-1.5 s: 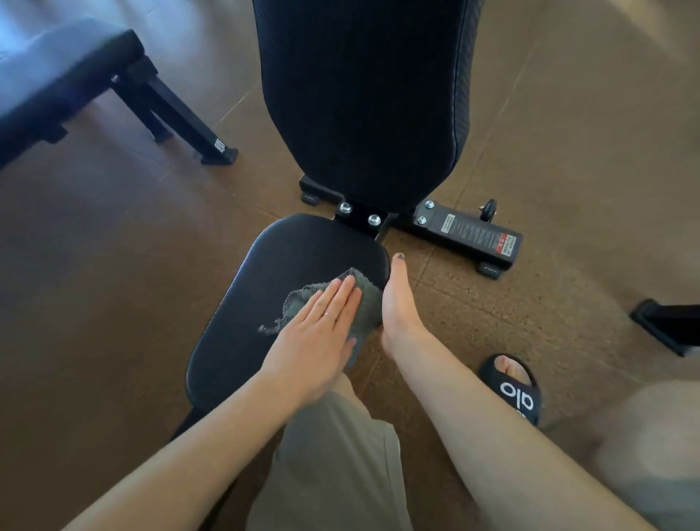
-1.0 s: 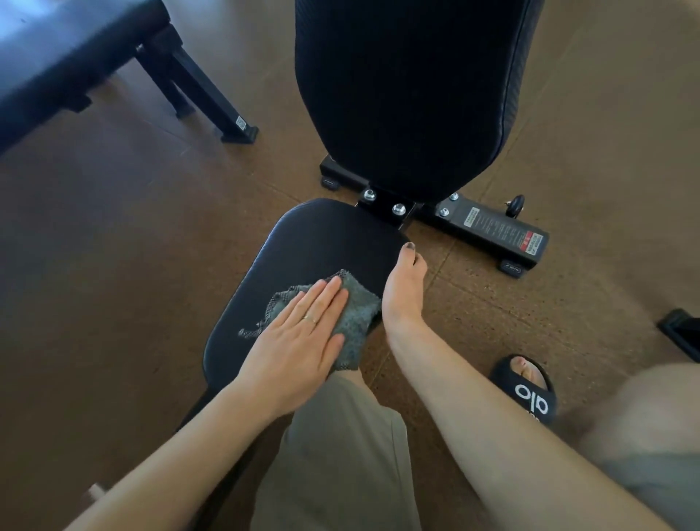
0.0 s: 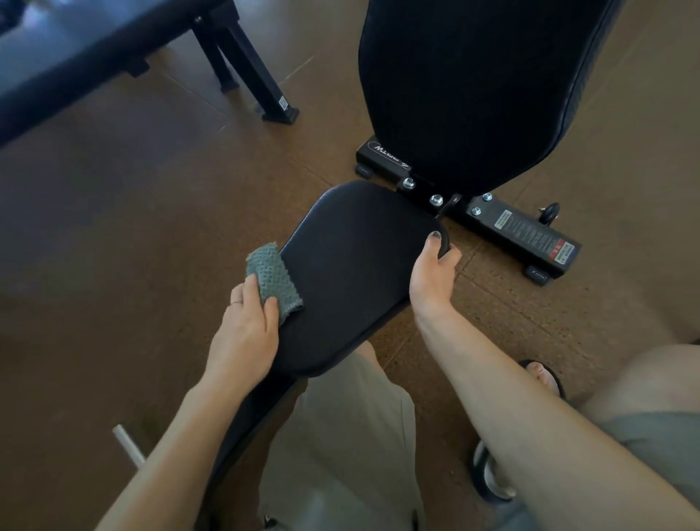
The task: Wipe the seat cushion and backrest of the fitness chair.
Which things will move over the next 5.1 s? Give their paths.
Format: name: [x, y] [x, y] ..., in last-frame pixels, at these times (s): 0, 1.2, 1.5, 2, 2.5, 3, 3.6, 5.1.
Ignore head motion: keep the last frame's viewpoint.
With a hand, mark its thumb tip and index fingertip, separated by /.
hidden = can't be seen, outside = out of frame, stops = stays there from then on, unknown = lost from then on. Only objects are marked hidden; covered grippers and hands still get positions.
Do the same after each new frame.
gray-green cleaning cloth: [271, 285] [320, 341] [404, 269] [470, 108] [524, 66] [509, 10] outside outside
left hand: [272, 297]/[256, 276] [311, 371]/[315, 319] [412, 282]/[411, 241] [459, 91]/[466, 96] [514, 55]/[512, 77] outside/[501, 19] outside unknown
right hand: [436, 236]/[446, 243] [441, 235]/[450, 244] [471, 221]/[451, 244] [631, 73]/[584, 75] [616, 41]/[540, 78] [598, 51]/[566, 62] [618, 46]/[565, 63] outside

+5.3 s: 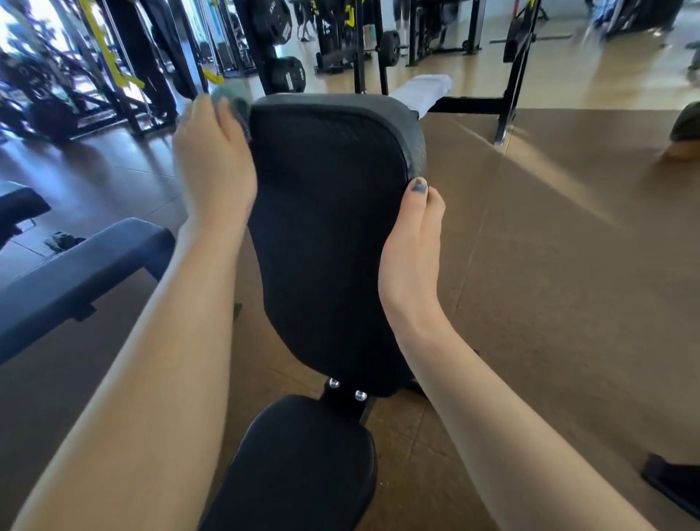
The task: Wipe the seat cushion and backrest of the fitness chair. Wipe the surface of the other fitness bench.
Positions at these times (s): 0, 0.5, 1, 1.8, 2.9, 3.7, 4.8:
gray-green cleaning cloth: [232, 106] [279, 97] [254, 144] [302, 354] [464, 187] outside outside
left hand: [210, 95]/[221, 109] [258, 104]/[259, 96] [260, 169]/[235, 138] [319, 364]/[304, 361] [444, 126]/[479, 156] outside outside
right hand: [421, 186]/[425, 180] [422, 189]/[428, 181] [419, 195]/[429, 184] [397, 289]/[420, 255] [495, 108]/[448, 153] outside outside

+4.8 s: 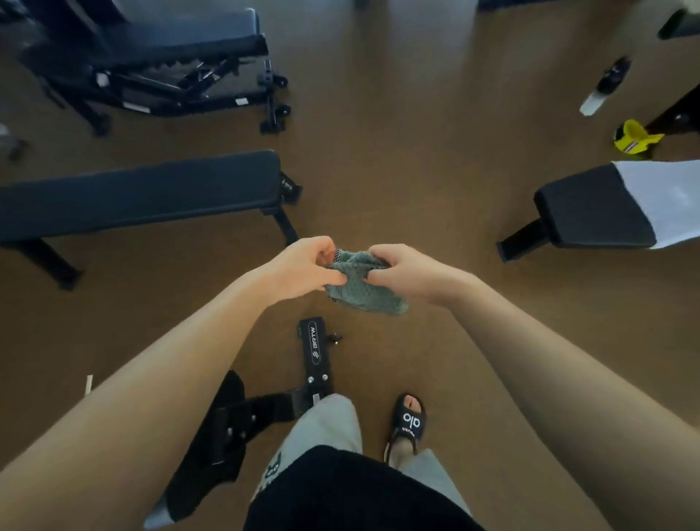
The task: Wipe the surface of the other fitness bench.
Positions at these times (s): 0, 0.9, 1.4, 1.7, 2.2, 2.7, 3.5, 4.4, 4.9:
gray-green cleaning cloth: [363, 281] [257, 135] [251, 115] [251, 165] [253, 166] [255, 181] [265, 164] [265, 166] [265, 170]
left hand: [343, 278]/[337, 268] [242, 126]/[242, 130] [227, 142]/[221, 141] [230, 175]/[226, 173] [233, 182]/[232, 180] stops
right hand: [369, 273]/[365, 276] [265, 125]/[266, 129] [254, 109]/[253, 114] [251, 175]/[251, 174] [243, 173]/[243, 162] [246, 187]/[246, 175] [255, 169]/[260, 157] [261, 168]/[266, 157] [259, 173]/[263, 162]

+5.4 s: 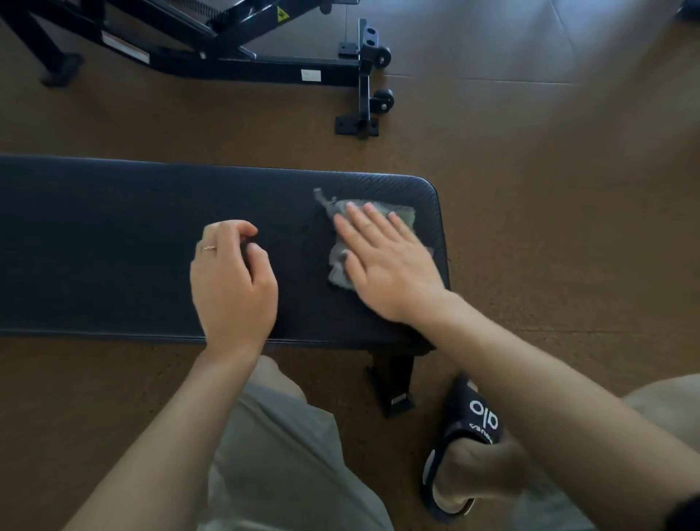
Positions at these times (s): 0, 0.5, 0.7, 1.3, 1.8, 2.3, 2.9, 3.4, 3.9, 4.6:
gray-green cleaning cloth: [370, 239] [346, 208] [340, 205] [311, 258] [309, 279] [290, 224] [250, 203] [333, 194] [298, 208] [204, 277]
left hand: [247, 245]/[253, 235] [213, 258]/[226, 244] [212, 258]/[227, 244] [209, 258]/[227, 245] [204, 257]/[228, 244] [200, 261]/[222, 244] [198, 264]/[212, 246] [199, 260]/[219, 247] [115, 243]/[116, 226] [110, 245]/[117, 224]
right hand: [347, 247]/[343, 207] [325, 218]/[319, 182] [305, 210]/[316, 177] [277, 268]/[283, 228] [273, 296]/[278, 255] [265, 239]/[254, 207] [225, 218]/[212, 189] [299, 189]/[309, 158] [267, 211]/[283, 179] [162, 278]/[200, 241]

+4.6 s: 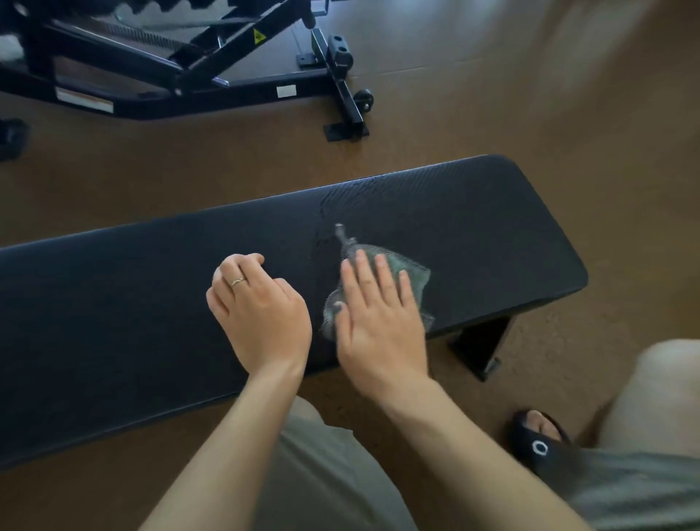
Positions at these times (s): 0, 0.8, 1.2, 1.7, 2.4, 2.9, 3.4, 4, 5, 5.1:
gray-green cleaning cloth: [377, 288] [470, 232] [353, 289] [359, 293] [369, 229] [365, 278] [330, 209] [308, 222] [372, 276] [273, 319]
left hand: [265, 287]/[258, 266] [259, 285]/[256, 266] [252, 292]/[257, 267] [251, 290]/[256, 268] [252, 286]/[257, 268] [253, 284]/[259, 267] [251, 288]/[259, 267] [249, 289]/[254, 268] [187, 318]/[189, 291] [182, 318]/[186, 291]
right hand: [344, 300]/[352, 258] [449, 246]/[445, 213] [334, 337]/[324, 277] [381, 322]/[363, 306] [354, 241]/[360, 211] [327, 308]/[326, 266] [304, 228]/[294, 190] [286, 244]/[277, 208] [337, 283]/[357, 247] [237, 340]/[249, 294]

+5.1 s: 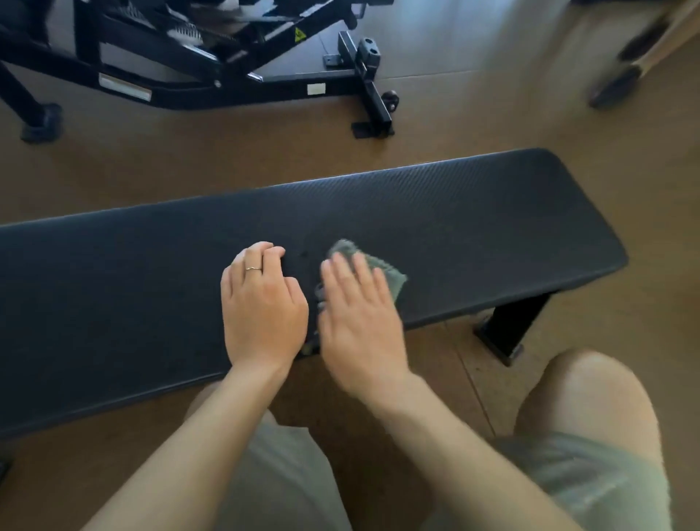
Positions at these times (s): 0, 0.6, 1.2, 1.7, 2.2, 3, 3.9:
gray-green cleaning cloth: [359, 282] [354, 288] [464, 275] [456, 278] [455, 236] [303, 223] [437, 180]
right hand: [330, 299]/[334, 260] [334, 309]/[331, 269] [438, 281]/[447, 248] [429, 283]/[438, 248] [433, 241]/[433, 213] [277, 248]/[263, 218] [407, 179]/[415, 159]

